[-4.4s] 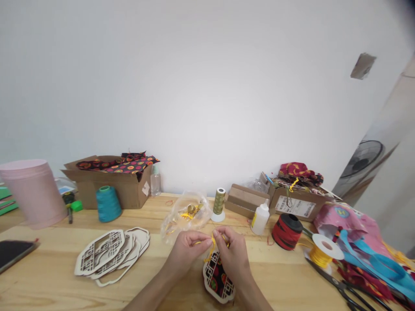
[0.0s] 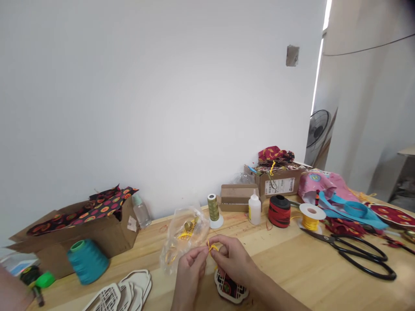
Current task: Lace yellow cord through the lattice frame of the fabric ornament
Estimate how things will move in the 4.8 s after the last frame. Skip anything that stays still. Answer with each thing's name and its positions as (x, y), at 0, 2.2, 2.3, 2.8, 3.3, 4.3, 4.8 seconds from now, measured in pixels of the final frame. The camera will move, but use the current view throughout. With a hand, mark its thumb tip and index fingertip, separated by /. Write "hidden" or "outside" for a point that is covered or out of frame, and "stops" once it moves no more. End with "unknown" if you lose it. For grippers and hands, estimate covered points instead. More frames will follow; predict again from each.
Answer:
yellow cord: (211, 248) (215, 255) (216, 255) (214, 249) stops
right hand: (213, 250)/(207, 247) (215, 244)/(215, 255) (215, 244)/(215, 255) (215, 239)/(219, 252) (214, 241)/(217, 252) (215, 237)/(217, 248) (215, 239)/(220, 249)

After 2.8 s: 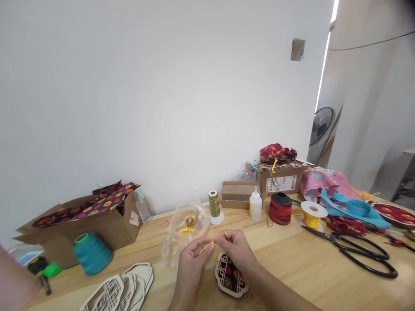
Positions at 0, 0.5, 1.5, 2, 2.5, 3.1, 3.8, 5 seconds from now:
right hand: (215, 234)/(220, 247) (215, 236)/(218, 247) (215, 233)/(218, 243) (215, 234)/(220, 244) (230, 223)/(229, 226) (230, 224)/(220, 222) (213, 260)/(203, 236) (217, 243)/(212, 253)

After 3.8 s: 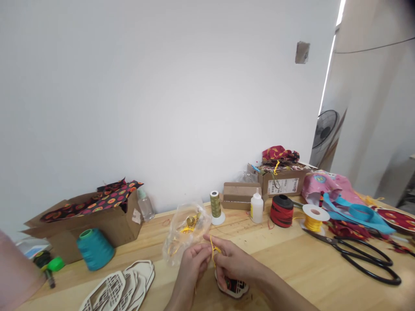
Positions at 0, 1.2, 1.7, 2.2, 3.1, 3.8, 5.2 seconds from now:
yellow cord: (213, 249) (214, 241) stops
fabric ornament with wooden lattice frame: (232, 279) (230, 274) stops
left hand: (215, 244)/(215, 254) (214, 246)/(216, 242) (212, 245)/(213, 240) (215, 245)/(211, 236) (210, 242)/(205, 235) (212, 243)/(207, 236) (214, 244)/(209, 234)
right hand: (214, 259)/(204, 235) (218, 243)/(212, 253) (217, 243)/(212, 255) (217, 242)/(214, 250) (235, 213)/(233, 216) (220, 231)/(218, 244) (217, 235)/(213, 241)

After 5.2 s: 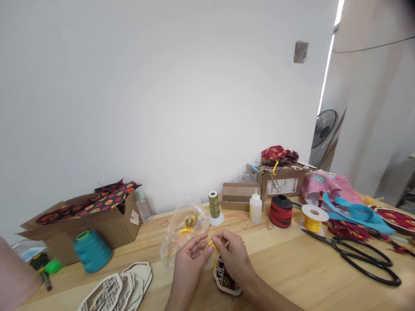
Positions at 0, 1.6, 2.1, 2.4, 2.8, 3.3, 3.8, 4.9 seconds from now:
right hand: (215, 237)/(211, 242) (218, 231)/(217, 239) (217, 234)/(214, 239) (218, 232)/(216, 239) (218, 231)/(216, 238) (219, 233)/(217, 239) (217, 235)/(215, 241) (214, 238)/(222, 249)

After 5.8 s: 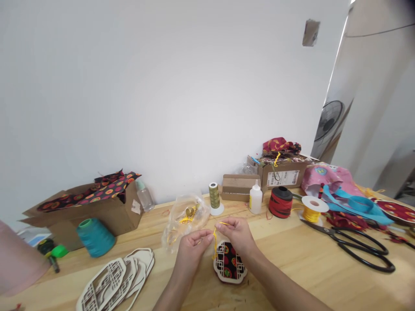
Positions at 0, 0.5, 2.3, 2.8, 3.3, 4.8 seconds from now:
right hand: (215, 223)/(217, 227) (215, 226)/(217, 231) (226, 225)/(226, 221) (214, 224)/(217, 230) (217, 222)/(224, 234) unknown

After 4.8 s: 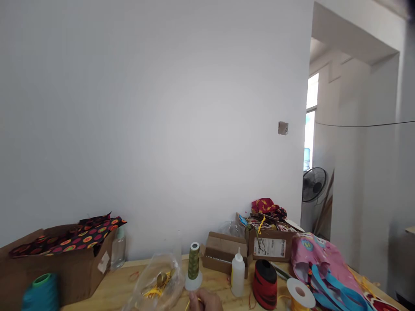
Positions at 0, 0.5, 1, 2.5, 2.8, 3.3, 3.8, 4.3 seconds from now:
yellow cord: hidden hidden (188, 303) outside outside outside outside outside

